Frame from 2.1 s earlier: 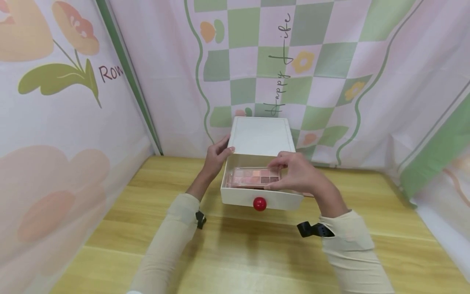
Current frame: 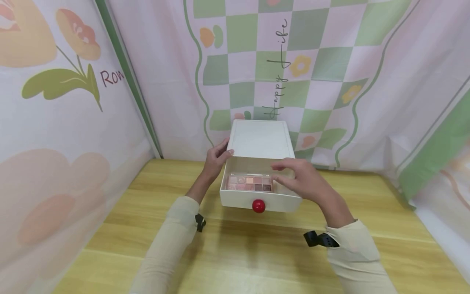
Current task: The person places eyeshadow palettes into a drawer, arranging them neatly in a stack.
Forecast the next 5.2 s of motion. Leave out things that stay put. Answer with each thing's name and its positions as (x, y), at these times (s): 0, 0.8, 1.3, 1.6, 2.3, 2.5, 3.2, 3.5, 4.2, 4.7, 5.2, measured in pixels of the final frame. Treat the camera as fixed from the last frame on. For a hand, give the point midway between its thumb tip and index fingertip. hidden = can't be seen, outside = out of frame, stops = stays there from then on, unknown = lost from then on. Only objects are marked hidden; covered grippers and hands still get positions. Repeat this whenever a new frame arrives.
right hand: (283, 173) (314, 168) (334, 166) (337, 170) (334, 181) (332, 183) (327, 192) stops

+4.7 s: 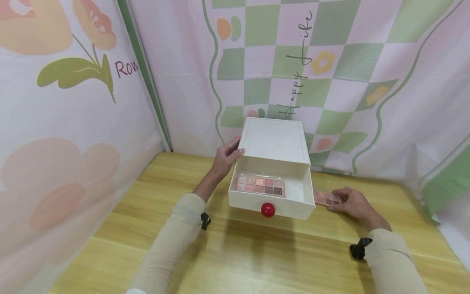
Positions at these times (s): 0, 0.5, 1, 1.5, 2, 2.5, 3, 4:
pink eyeshadow palette: (325, 198) (326, 198) (331, 188) (337, 182) (344, 180) (345, 177) (337, 175) (290, 176)
right hand: (339, 200) (340, 199) (349, 191) (357, 186) (366, 184) (370, 181) (361, 179) (312, 180)

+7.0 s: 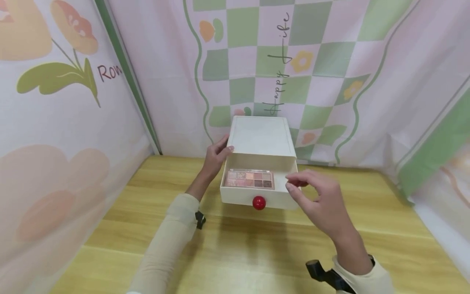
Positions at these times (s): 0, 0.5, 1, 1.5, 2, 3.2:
white drawer with red knob: (261, 182) (261, 182) (261, 182) (261, 182) (261, 181) (261, 171)
right hand: (297, 184) (284, 208) (267, 222) (261, 206) (265, 200) (266, 180)

